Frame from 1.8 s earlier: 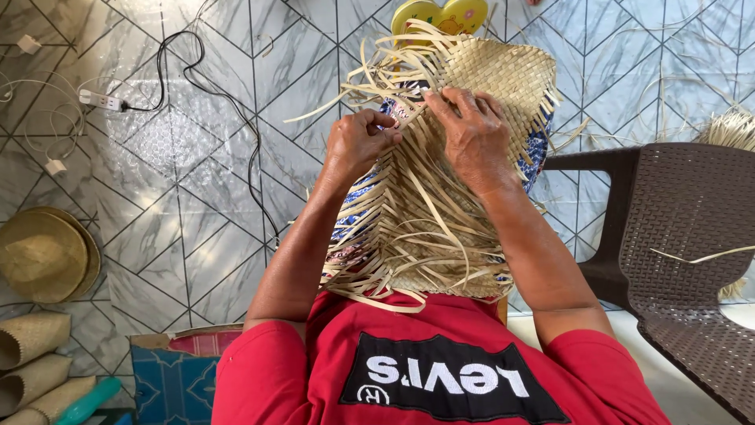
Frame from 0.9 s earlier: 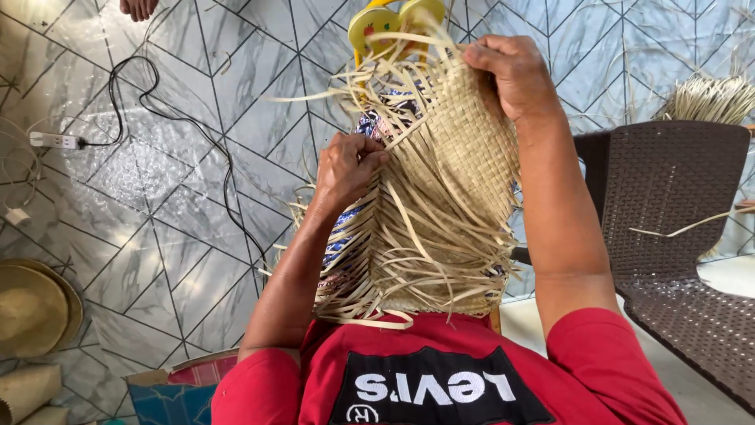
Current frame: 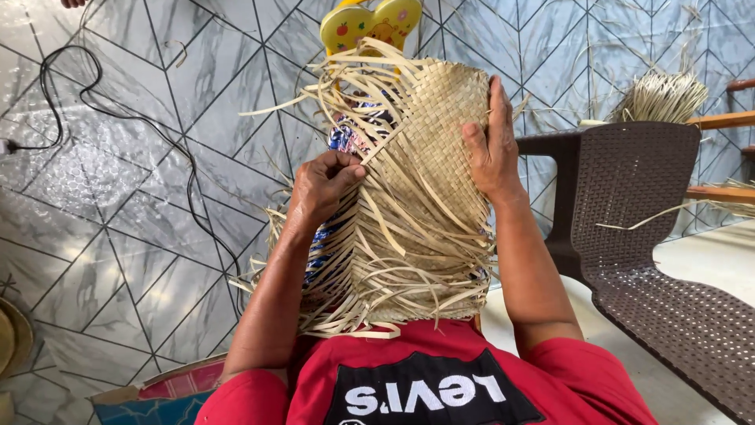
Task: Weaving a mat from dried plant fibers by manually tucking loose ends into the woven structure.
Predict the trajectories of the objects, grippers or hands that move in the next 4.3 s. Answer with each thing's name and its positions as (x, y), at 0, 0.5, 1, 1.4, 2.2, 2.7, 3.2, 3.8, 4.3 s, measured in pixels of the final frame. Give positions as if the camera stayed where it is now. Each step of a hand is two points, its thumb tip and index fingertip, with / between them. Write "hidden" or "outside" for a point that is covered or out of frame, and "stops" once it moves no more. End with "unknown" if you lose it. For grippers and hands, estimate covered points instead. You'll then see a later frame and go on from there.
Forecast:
partly woven straw mat: (415, 198) (417, 196) (405, 198) (405, 198) (405, 196) (401, 197) (402, 195) (400, 196) (411, 194)
left hand: (364, 171)/(358, 169) (364, 167)/(360, 161) (357, 170)/(357, 163) (361, 160)/(361, 158) (357, 160)/(361, 164) (360, 155)/(363, 155) (365, 156)/(369, 155) (361, 157)/(356, 161) (363, 153)/(359, 162)
right hand: (466, 124)/(494, 79) (482, 111)/(501, 75) (374, 153)/(363, 154) (377, 152)/(364, 155) (344, 146)/(345, 147) (366, 185)/(361, 179) (369, 166)/(386, 167) (349, 137)/(348, 138) (360, 145)/(368, 139)

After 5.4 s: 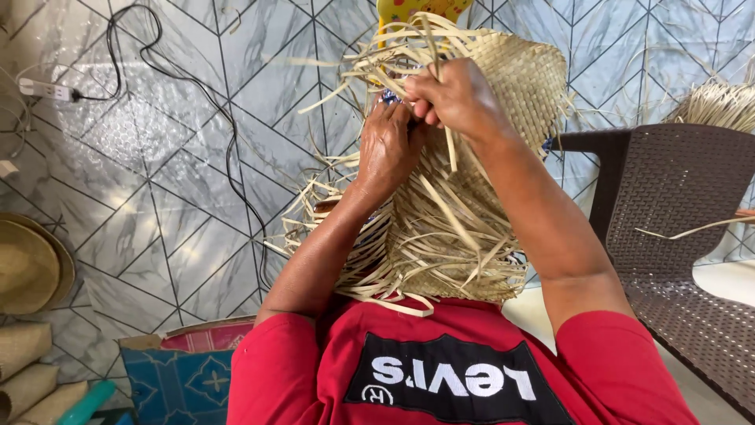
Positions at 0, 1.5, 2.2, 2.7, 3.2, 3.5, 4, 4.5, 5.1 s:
left hand: (421, 125)/(412, 127) (422, 118)/(414, 121) (428, 109)/(419, 130) (433, 123)/(419, 126) (427, 117)/(415, 116) (428, 121)/(418, 126) (423, 110)/(422, 115) stops
right hand: (411, 86)/(414, 102) (436, 130)/(448, 128) (437, 132)/(461, 128) (419, 91)/(424, 108) (426, 89)/(455, 96) (401, 74)/(412, 80) (445, 130)/(449, 123) (452, 107)/(471, 106) (439, 101)/(444, 126)

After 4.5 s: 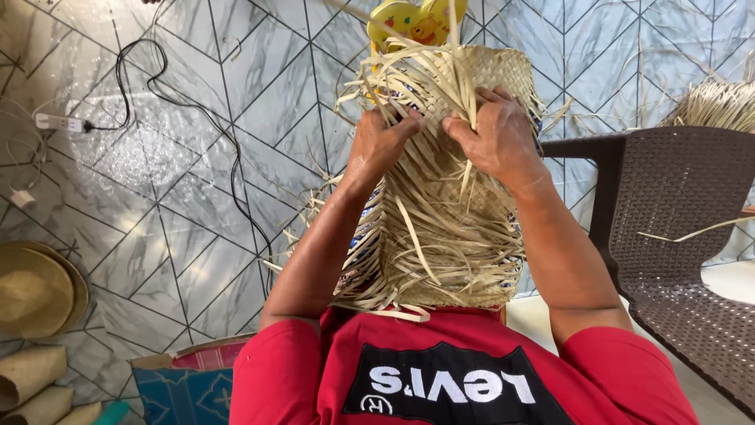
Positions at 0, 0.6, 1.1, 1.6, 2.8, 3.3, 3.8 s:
left hand: (416, 120)/(418, 126) (416, 120)/(415, 122) (415, 130)/(409, 125) (412, 119)/(411, 113) (430, 119)/(419, 101) (409, 90)/(408, 90) unknown
right hand: (443, 116)/(463, 115) (431, 111)/(438, 135) (416, 94)/(421, 89) (438, 104)/(450, 103) (390, 187)/(433, 124) (396, 189)/(437, 137) (401, 187)/(435, 134)

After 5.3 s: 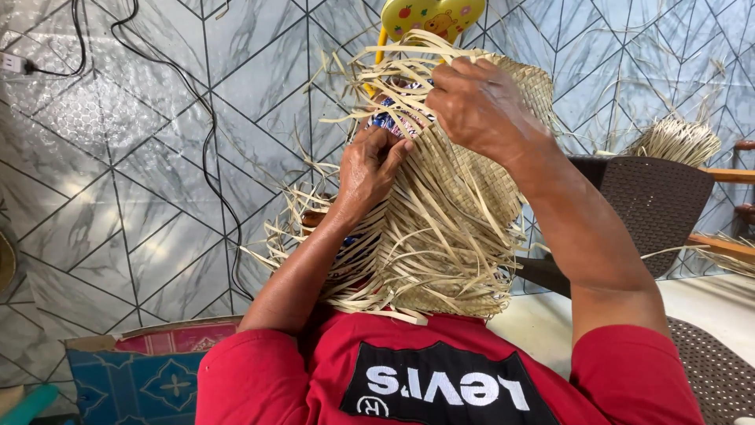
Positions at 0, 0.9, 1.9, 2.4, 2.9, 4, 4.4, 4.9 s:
partly woven straw mat: (446, 189) (445, 190) (448, 186) (441, 187) (445, 187) (441, 176) (446, 169) (456, 181)
left hand: (410, 144)/(395, 154) (411, 106)/(405, 99) (421, 136)/(422, 134) (401, 90)/(395, 90) (446, 105)/(433, 78) (339, 257)/(362, 227) (379, 236)/(396, 233) (368, 228)/(389, 195)
right hand: (441, 99)/(446, 109) (445, 104)/(436, 98) (417, 109)/(432, 107) (443, 115)/(445, 121) (451, 123)/(448, 109) (503, 304)/(493, 286) (465, 286)/(463, 261) (475, 247)/(475, 239)

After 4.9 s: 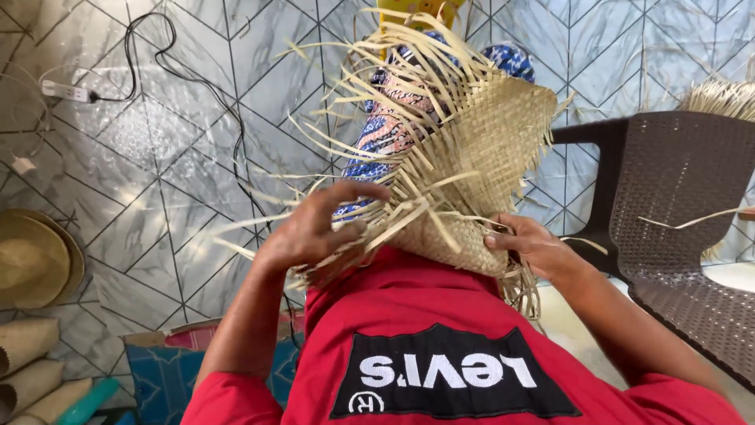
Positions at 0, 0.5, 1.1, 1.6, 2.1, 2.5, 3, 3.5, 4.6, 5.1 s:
partly woven straw mat: (454, 175) (453, 185) (444, 194) (454, 191) (442, 184) (439, 184) (433, 181) (429, 180) (427, 178) (433, 179)
left hand: (363, 230)/(384, 195) (396, 248)/(396, 198) (407, 152)/(418, 141) (413, 159)/(417, 150) (382, 161)/(386, 151) (377, 160)/(384, 147) (381, 155)/(384, 148) (375, 151)/(379, 155) (274, 174)/(274, 152) (389, 149)/(377, 143)
right hand: (485, 240)/(485, 231) (470, 202)/(472, 186) (447, 159)/(443, 133) (484, 118)/(514, 82) (440, 75)/(461, 75) (443, 75)/(462, 72) (444, 111)/(432, 118) (413, 136)/(394, 138) (408, 145)/(387, 143) (411, 141)/(385, 138)

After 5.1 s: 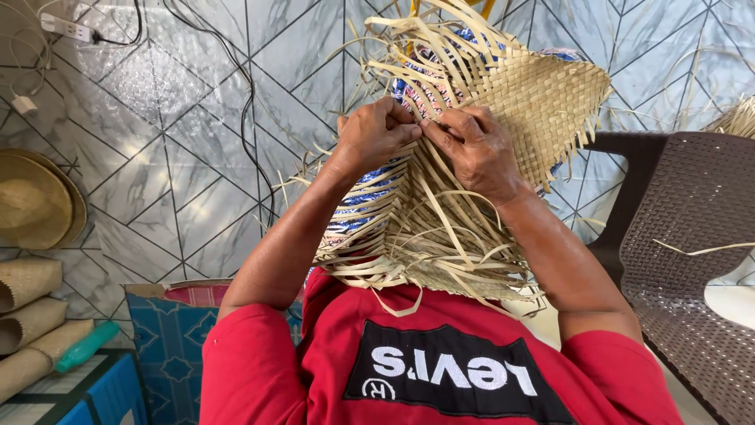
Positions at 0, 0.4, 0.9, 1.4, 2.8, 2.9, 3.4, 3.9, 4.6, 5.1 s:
left hand: (419, 133)/(407, 124) (419, 137)/(417, 132) (419, 141)/(419, 133) (415, 140)/(416, 134) (419, 122)/(415, 125) (418, 120)/(415, 124) (422, 125)/(421, 126) (424, 126)/(420, 132) (428, 130)/(427, 133) (428, 135)/(419, 137)
right hand: (447, 128)/(420, 122) (447, 127)/(431, 116) (435, 148)/(447, 154) (421, 116)/(431, 119) (447, 124)/(452, 97) (450, 126)/(455, 94) (410, 152)/(420, 146) (597, 117)/(611, 99) (436, 116)/(447, 141) (442, 101)/(466, 120)

